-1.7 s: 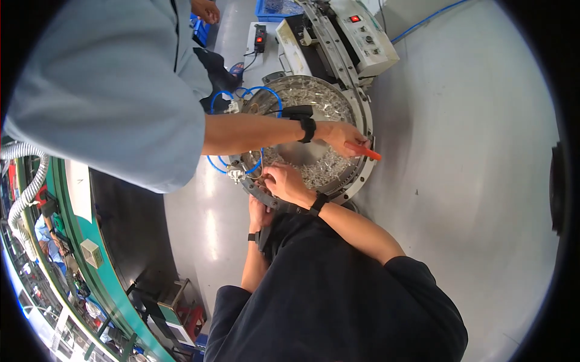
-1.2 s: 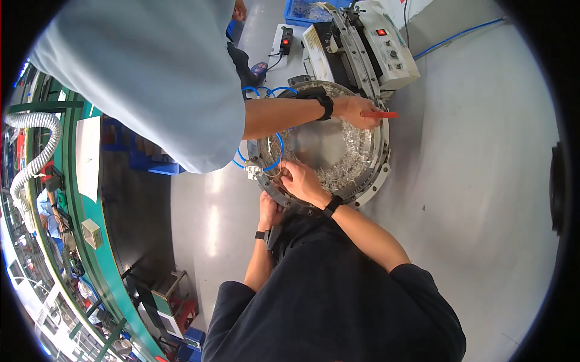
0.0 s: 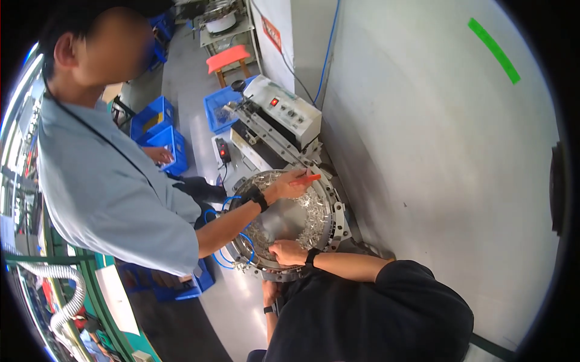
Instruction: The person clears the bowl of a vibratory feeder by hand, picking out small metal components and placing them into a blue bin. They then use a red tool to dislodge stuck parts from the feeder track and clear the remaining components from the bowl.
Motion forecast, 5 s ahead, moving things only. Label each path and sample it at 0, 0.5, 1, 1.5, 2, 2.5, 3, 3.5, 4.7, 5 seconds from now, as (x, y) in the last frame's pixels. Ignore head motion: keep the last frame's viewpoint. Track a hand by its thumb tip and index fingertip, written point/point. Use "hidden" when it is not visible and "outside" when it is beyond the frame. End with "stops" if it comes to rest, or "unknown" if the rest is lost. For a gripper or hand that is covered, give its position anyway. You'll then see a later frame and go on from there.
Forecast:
small metal components: hidden hidden hidden (296, 251) (306, 221) (312, 210) (319, 205) (313, 207) (297, 221) (281, 242)
left hand: (275, 271)/(278, 271) (273, 270)/(277, 273) (277, 276)/(279, 275) (280, 282)/(274, 276) (282, 269)/(276, 268) (282, 263)/(273, 267) (278, 256)/(273, 256) (307, 261)/(305, 256) (315, 282)/(315, 277) (300, 288)/(299, 283)
right hand: (277, 255)/(276, 255) (273, 253)/(273, 253) (277, 259)/(274, 257) (300, 251)/(293, 247) (306, 226)/(298, 221) (312, 215)/(305, 205) (316, 210)/(311, 202) (311, 213)/(308, 206) (296, 226)/(292, 221) (283, 246)/(272, 238)

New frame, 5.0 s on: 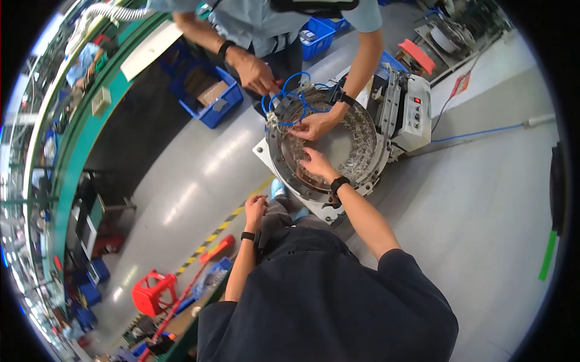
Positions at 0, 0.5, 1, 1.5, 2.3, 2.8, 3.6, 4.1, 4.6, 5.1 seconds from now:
small metal components: (302, 157) (300, 153) (294, 149) hidden hidden hidden hidden hidden hidden hidden
left hand: (263, 198)/(266, 196) (257, 168)/(260, 167) (261, 154)/(265, 157) (273, 150)/(276, 153) (272, 153)/(274, 157) (271, 162)/(273, 164) (273, 155)/(273, 160) (274, 155)/(274, 160) (275, 158)/(273, 163) (277, 159)/(277, 164)
right hand: (300, 160)/(301, 148) (298, 155)/(299, 153) (294, 151)/(297, 145) (285, 155)/(287, 146) (285, 161)/(285, 153) (287, 165)/(288, 162) (287, 160)/(288, 153) (282, 154)/(283, 154) (279, 151)/(280, 154) (290, 149)/(291, 148)

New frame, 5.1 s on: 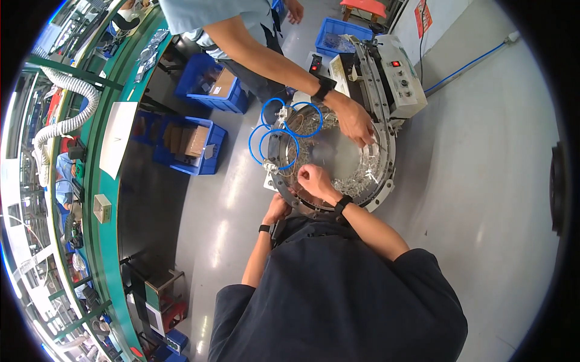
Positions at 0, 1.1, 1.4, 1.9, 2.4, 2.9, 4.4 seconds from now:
right hand: (300, 178)/(300, 175) (292, 185)/(295, 185) (294, 186)/(296, 187) (304, 177)/(307, 175) (300, 188)/(299, 186) stops

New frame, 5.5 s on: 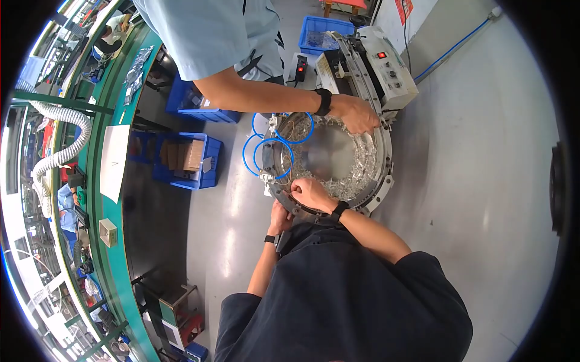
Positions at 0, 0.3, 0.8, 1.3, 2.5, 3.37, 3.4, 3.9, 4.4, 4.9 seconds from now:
right hand: (294, 192)/(296, 191) (296, 188)/(296, 184) (298, 188)/(297, 185) (299, 189)/(297, 187) (304, 186)/(303, 183) (298, 189)/(299, 187) (299, 188)/(300, 186) (301, 191)/(300, 187) (305, 182)/(304, 179) (295, 191)/(293, 186)

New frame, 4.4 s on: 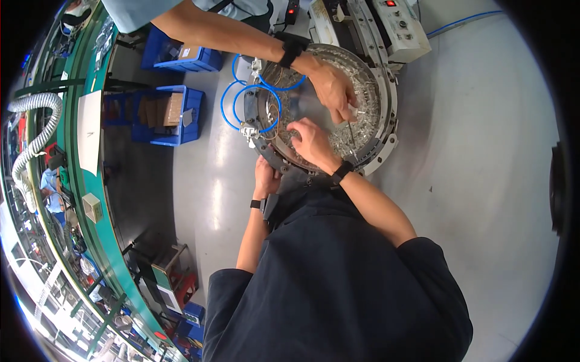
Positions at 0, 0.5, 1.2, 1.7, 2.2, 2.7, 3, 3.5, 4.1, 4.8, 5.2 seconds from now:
left hand: (272, 150)/(277, 151) (276, 151)/(277, 154) (281, 159)/(283, 160) (279, 157)/(282, 158) (280, 153)/(282, 155) (276, 152)/(276, 154) (277, 152)/(277, 153) (279, 153)/(280, 154) (279, 152)/(282, 154) (280, 151)/(283, 154) (276, 149)/(278, 151)
right hand: (296, 135)/(295, 131) (283, 145)/(281, 138) (284, 141)/(283, 135) (291, 138)/(290, 135) (289, 139)/(286, 135) (290, 142)/(288, 137) (303, 129)/(303, 129) (315, 140)/(309, 141) (320, 144)/(314, 145) (295, 144)/(290, 140) (290, 141)/(288, 136)

